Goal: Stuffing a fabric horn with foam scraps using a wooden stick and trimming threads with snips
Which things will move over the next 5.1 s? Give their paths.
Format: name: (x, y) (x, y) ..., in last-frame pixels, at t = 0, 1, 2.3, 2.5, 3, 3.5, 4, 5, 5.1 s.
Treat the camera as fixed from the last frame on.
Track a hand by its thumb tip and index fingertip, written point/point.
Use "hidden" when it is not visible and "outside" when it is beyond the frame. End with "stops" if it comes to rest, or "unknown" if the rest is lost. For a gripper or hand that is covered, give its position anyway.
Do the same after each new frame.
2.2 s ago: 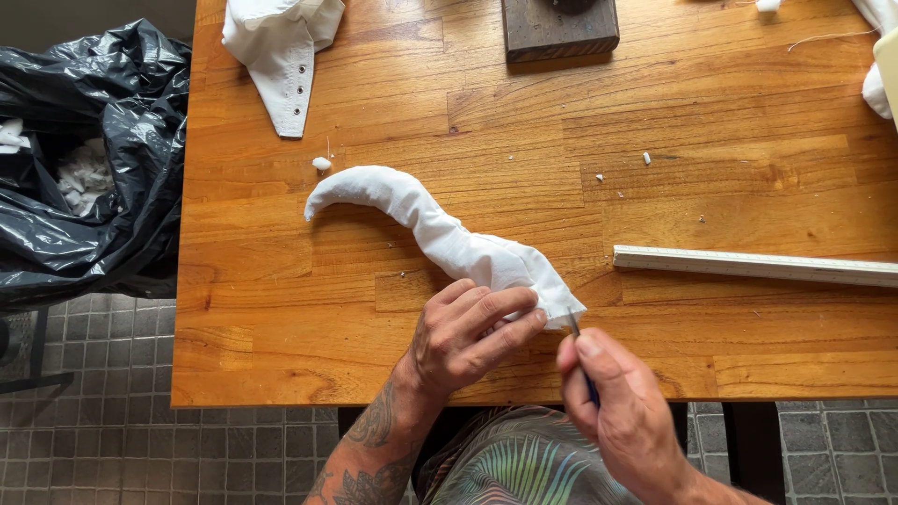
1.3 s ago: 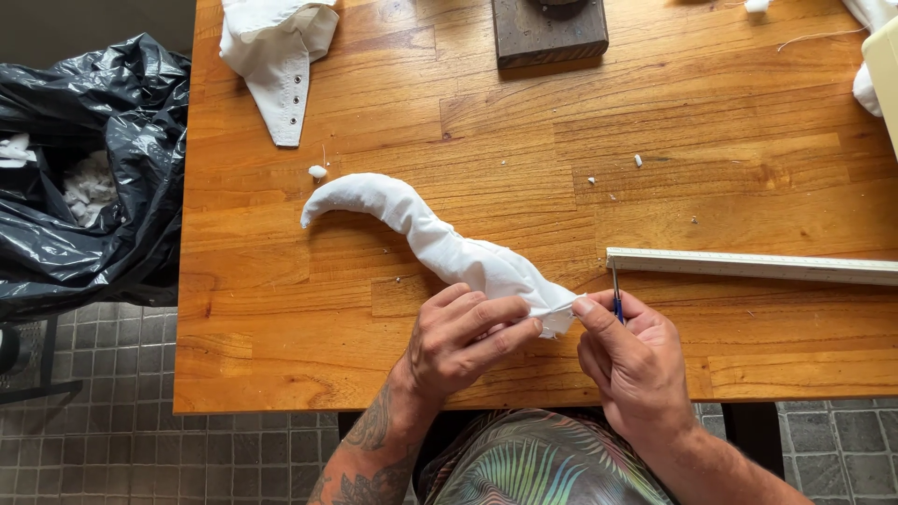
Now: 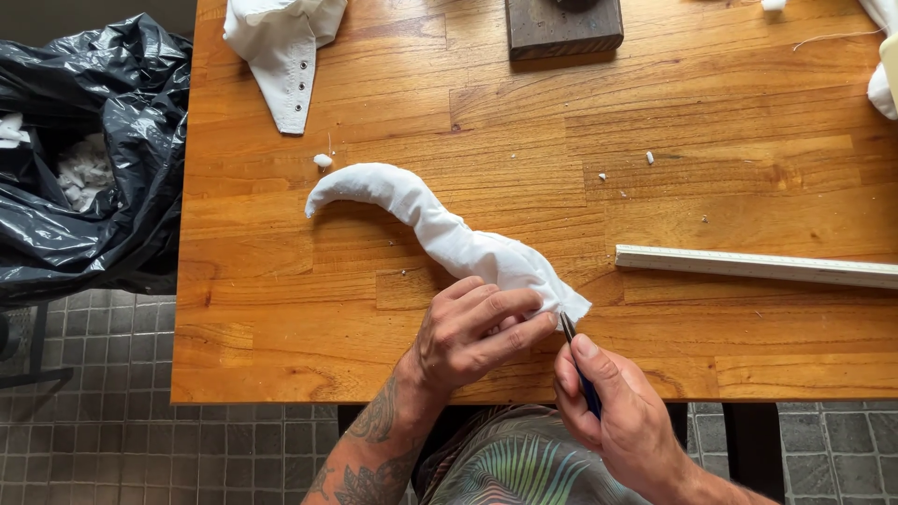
right hand: (580, 340)/(568, 395) (575, 333)/(573, 385) (582, 348)/(564, 393) (566, 355)/(569, 389) (576, 338)/(574, 387) (580, 339)/(576, 387) (578, 331)/(574, 379) stops

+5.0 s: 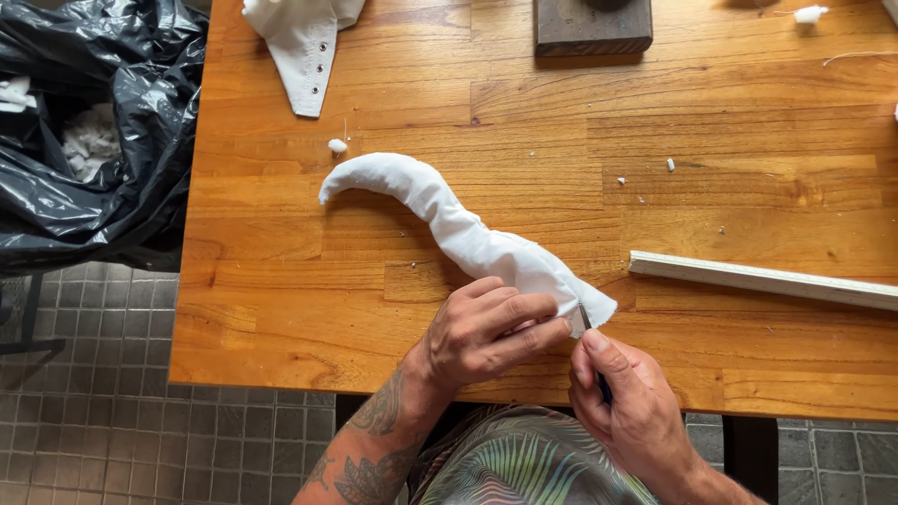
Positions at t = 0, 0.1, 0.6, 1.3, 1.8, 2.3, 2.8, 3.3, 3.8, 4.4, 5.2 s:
white fabric horn: (460, 234) (462, 234) (466, 235) (471, 239) (479, 238) (495, 256) (498, 262) (504, 266) (496, 264) stops
blue thread snips: (595, 351) (594, 351) (591, 355) (593, 355) (620, 337) (646, 325) (661, 333) (647, 354) (646, 351) (644, 337) (649, 350)
left hand: (548, 330)/(566, 324) (548, 330)/(566, 323) (545, 328)/(566, 322) (545, 323)/(570, 324) (555, 298)/(527, 303) (620, 351)/(651, 307) (627, 327)/(612, 331) (612, 360)/(629, 326) (604, 360)/(605, 356) (603, 340)/(597, 336) (577, 314)/(572, 314)
right hand: (593, 335)/(584, 384) (592, 334)/(583, 383) (590, 336)/(580, 385) (591, 338)/(583, 388) (582, 347)/(593, 321) (609, 341)/(605, 337) (623, 348)/(624, 344) (607, 362)/(614, 365) (602, 362)/(609, 366) (613, 345)/(609, 350) (626, 346)/(608, 367)

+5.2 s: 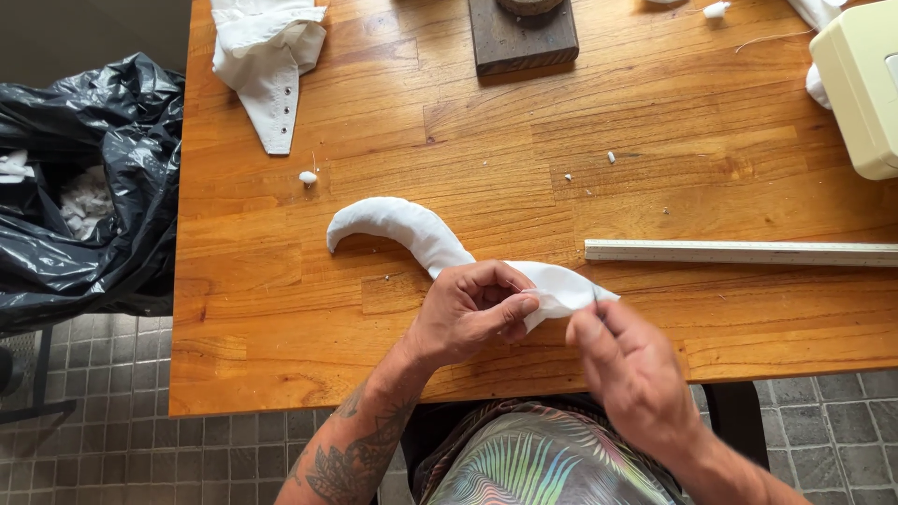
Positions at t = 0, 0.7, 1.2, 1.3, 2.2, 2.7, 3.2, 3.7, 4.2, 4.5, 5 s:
blue thread snips: (603, 325) (565, 347) (566, 347) (565, 346) (602, 294) (613, 296) (619, 317) (565, 348) (563, 343) (562, 339) (612, 292)
left hand: (534, 301)/(531, 302) (534, 301)/(535, 300) (534, 302)/(536, 299) (535, 302)/(536, 299) (537, 303)/(538, 301) (528, 286)/(531, 294) stops
right hand: (581, 324)/(570, 347) (566, 313)/(555, 367) (567, 314)/(558, 369) (568, 314)/(560, 370) (558, 301)/(559, 279) (574, 290)/(572, 293) (596, 323)/(588, 348) (562, 312)/(555, 369) (559, 308)/(553, 364) (554, 311)/(557, 362) (568, 281)/(570, 279)

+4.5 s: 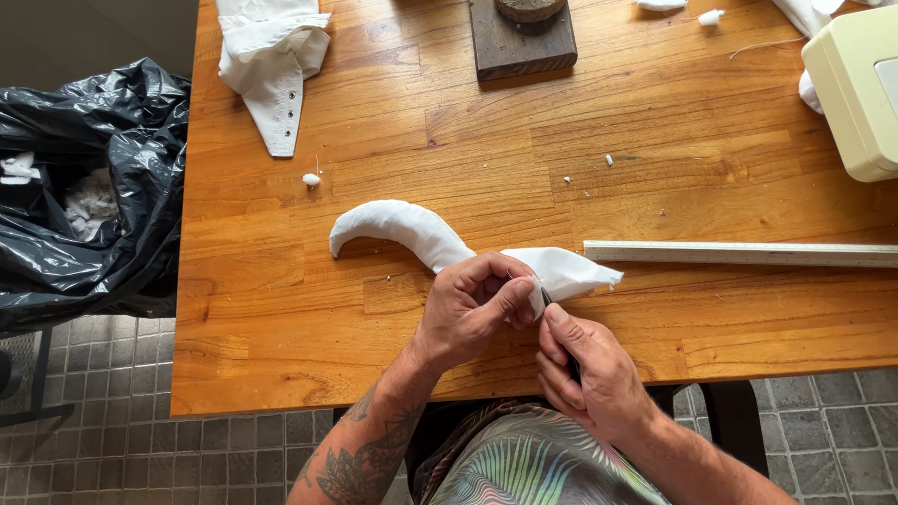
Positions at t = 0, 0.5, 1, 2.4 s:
blue thread snips: (561, 337) (611, 290) (631, 286) (653, 293)
left hand: (529, 285)/(531, 288) (526, 283)/(528, 285) (517, 276)/(519, 279) (500, 303)/(495, 299)
right hand: (554, 309)/(556, 360) (568, 280)/(569, 278) (603, 301)/(598, 309) (632, 281)/(627, 268)

